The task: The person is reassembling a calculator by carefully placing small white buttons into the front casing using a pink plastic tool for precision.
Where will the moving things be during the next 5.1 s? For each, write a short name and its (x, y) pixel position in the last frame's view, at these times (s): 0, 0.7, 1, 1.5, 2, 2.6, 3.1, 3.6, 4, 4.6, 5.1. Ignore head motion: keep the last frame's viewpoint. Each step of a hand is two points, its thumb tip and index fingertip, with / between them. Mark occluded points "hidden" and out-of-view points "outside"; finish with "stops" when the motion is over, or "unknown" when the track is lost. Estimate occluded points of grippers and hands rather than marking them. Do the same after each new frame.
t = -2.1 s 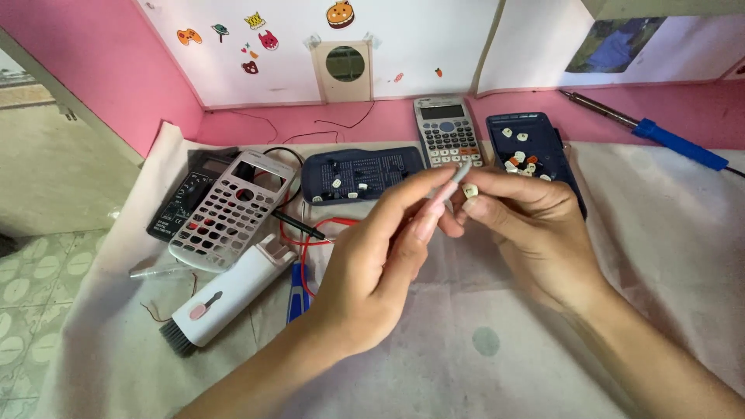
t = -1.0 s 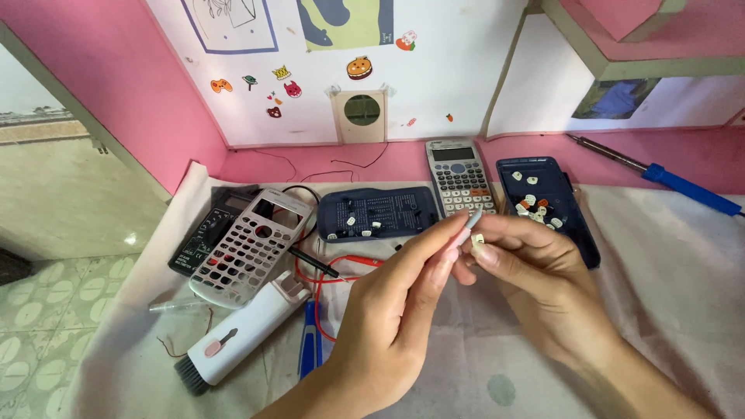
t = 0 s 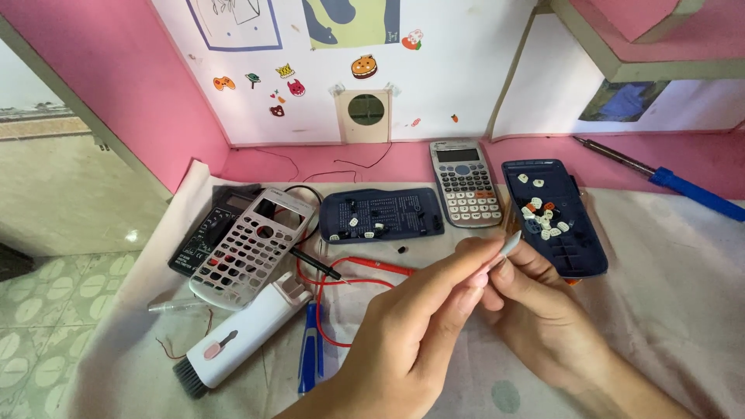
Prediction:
pink plastic tool with gray tip: (489, 267) (482, 256) (485, 257) (495, 263) (481, 255) (477, 257) (478, 260) (476, 255) (478, 256) (484, 261) (489, 258)
small white calculator button: (498, 263) (490, 255) (496, 249) (497, 265) (486, 258) (489, 257) (485, 259) (481, 257) (484, 259) (488, 264) (490, 261)
left hand: (473, 295)/(494, 241) (462, 285)/(484, 236) (462, 285)/(489, 241) (468, 294)/(498, 246) (455, 283)/(483, 238) (453, 279)/(484, 235) (458, 284)/(486, 244) (452, 278)/(479, 237) (454, 282)/(482, 239) (453, 284)/(487, 242) (466, 283)/(495, 241)
right hand: (496, 267)/(481, 263) (493, 260)/(478, 264) (501, 251)/(473, 252) (493, 276)/(470, 252) (488, 269)/(472, 262) (487, 265)/(477, 273) (485, 260)/(474, 271) (485, 269)/(472, 268) (486, 272)/(472, 266) (490, 276)/(480, 273) (491, 266)/(478, 268)

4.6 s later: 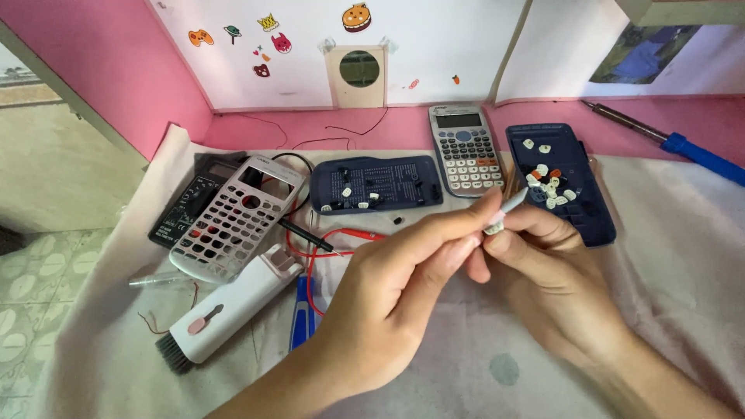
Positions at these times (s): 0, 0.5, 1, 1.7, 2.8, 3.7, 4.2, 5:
pink plastic tool with gray tip: (492, 221) (497, 218) (485, 212) (470, 205) (484, 214) (366, 186) (374, 184) (401, 202)
small white calculator button: (494, 228) (496, 225) (486, 218) (478, 214) (483, 219) (556, 154) hidden hidden
left hand: (457, 247)/(496, 200) (472, 246)/(504, 200) (467, 241)/(489, 188) (456, 231)/(479, 185) (462, 242)/(491, 201) (353, 198)/(369, 183) (367, 195)/(379, 183) (379, 218)/(404, 203)
right hand: (495, 241)/(484, 238) (497, 231)/(482, 232) (491, 222)/(468, 232) (485, 231)/(462, 200) (481, 222)/(474, 244) (552, 158)/(552, 142) (536, 164)/(518, 153) (463, 216)/(453, 203)

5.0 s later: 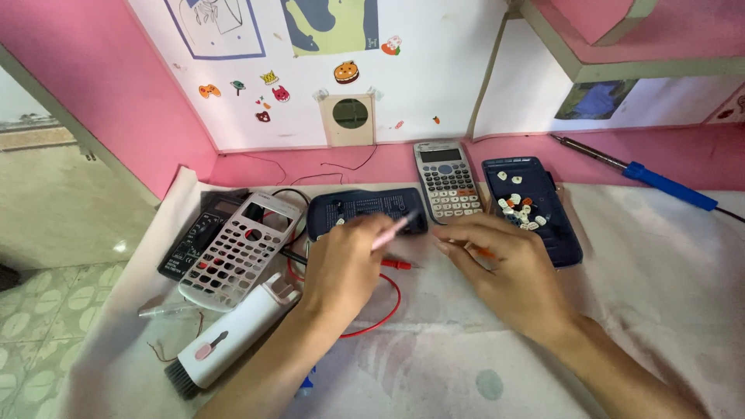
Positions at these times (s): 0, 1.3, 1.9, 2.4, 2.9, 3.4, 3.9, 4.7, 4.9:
pink plastic tool with gray tip: (390, 233) (424, 236) (447, 247) (456, 253) (448, 244) (453, 247) (454, 246) (452, 244) (449, 243)
small black calculator button: hidden (464, 241) (459, 252) (468, 258) (451, 252) hidden hidden hidden hidden
left hand: (371, 248)/(393, 233) (415, 254)/(433, 206) (435, 270)/(455, 221) (438, 276)/(465, 228) (431, 264)/(455, 220) (437, 272)/(458, 225) (438, 272)/(461, 222) (436, 269)/(461, 221) (434, 267)/(457, 220)
right hand: (442, 245)/(433, 233) (467, 252)/(478, 251) (463, 265)/(486, 256) (466, 264)/(489, 256) (458, 261)/(477, 256) (462, 259)/(478, 252) (461, 259)/(480, 254) (460, 253)/(465, 245) (460, 251)/(455, 244)

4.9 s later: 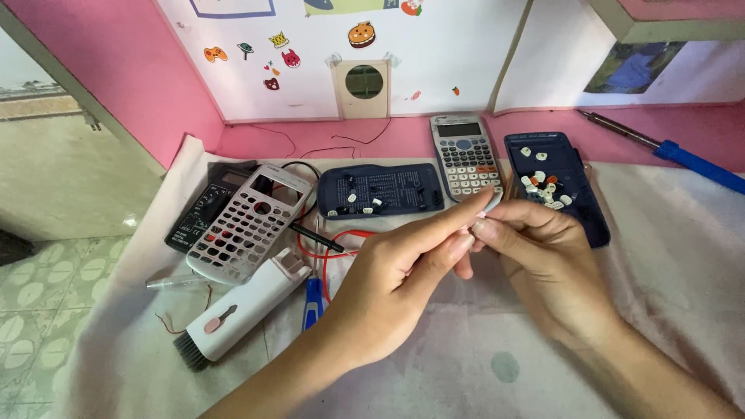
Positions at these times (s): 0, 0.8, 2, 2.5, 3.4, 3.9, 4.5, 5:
pink plastic tool with gray tip: (477, 218) (474, 216) (479, 221) (477, 217) (471, 216) (464, 214) (459, 210) (478, 218)
small black calculator button: hidden (471, 227) hidden (476, 227) (479, 219) (473, 211) (471, 209) (475, 214)
left hand: (461, 243)/(487, 193) (461, 240)/(483, 191) (469, 249)/(482, 194) (469, 251)/(479, 188) (461, 247)/(473, 188) (459, 244)/(468, 187) (455, 237)/(462, 179) (464, 247)/(482, 190)
right hand: (483, 229)/(478, 221) (484, 224)/(481, 193) (491, 212)/(480, 250) (481, 229)/(471, 248) (483, 223)/(473, 250) (483, 221)/(467, 203) (489, 220)/(475, 193) (479, 232)/(463, 221)

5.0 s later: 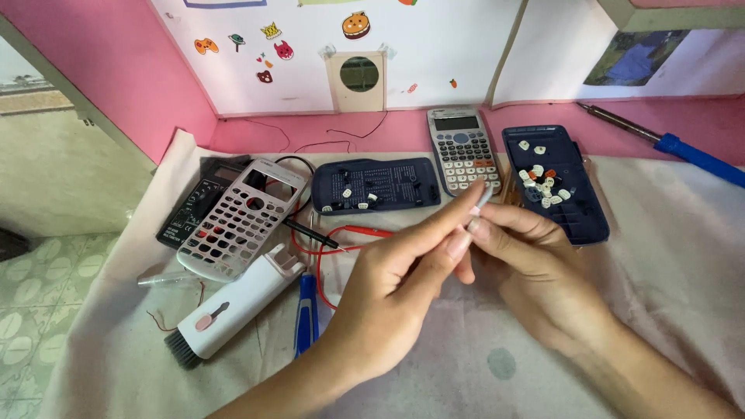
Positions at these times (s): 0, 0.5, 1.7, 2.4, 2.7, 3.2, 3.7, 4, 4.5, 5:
pink plastic tool with gray tip: (473, 213) (463, 217) (456, 210) (463, 212) (467, 212) (470, 217) (455, 218) (391, 167) (337, 181) (374, 190)
small black calculator button: (470, 209) (474, 215) (464, 210) (465, 221) (468, 221) (471, 223) (467, 220) (534, 152) hidden hidden
small white calculator button: (372, 197) (372, 197) (372, 197) (372, 197) (372, 197) (372, 197) (372, 197) (372, 197) (372, 197) (396, 202)
left hand: (458, 243)/(477, 184) (454, 242)/(470, 183) (449, 235)/(463, 178) (452, 240)/(469, 181) (454, 239)/(474, 184) (451, 240)/(480, 190) (432, 230)/(469, 193) (383, 183)/(399, 142) (348, 194)/(341, 185) (352, 204)/(369, 198)
right hand: (474, 227)/(457, 216) (479, 224)/(461, 218) (481, 221)/(468, 191) (477, 232)/(476, 200) (480, 231)/(475, 204) (474, 232)/(481, 191) (477, 229)/(488, 184) (533, 152)/(537, 140) (556, 173)/(548, 164) (507, 179)/(503, 171)

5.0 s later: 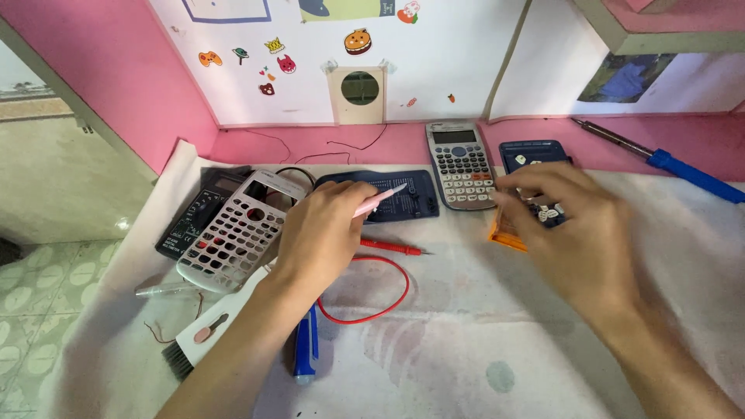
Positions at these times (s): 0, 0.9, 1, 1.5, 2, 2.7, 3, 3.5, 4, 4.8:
pink plastic tool with gray tip: (375, 201) (417, 219) (415, 219) (458, 213) (473, 221) (476, 228) stops
small white calculator button: (399, 216) (450, 228) (453, 229) (470, 214) (482, 227) (483, 229) stops
left hand: (352, 215)/(369, 209) (442, 231)/(446, 213) (441, 232)/(444, 212) (446, 233)/(464, 186) (461, 241)/(482, 198) (467, 251)/(485, 202) (466, 257)/(479, 205) (471, 257)/(483, 206) (467, 257)/(481, 210) (467, 258)/(481, 212)
right hand: (505, 193)/(502, 185) (454, 244)/(449, 227) (456, 242)/(454, 231) (481, 224)/(468, 214) (481, 232)/(463, 232) (483, 234)/(468, 237) (481, 234)/(467, 240) (477, 236)/(462, 238) (479, 238)/(465, 233) (482, 239)/(468, 232)

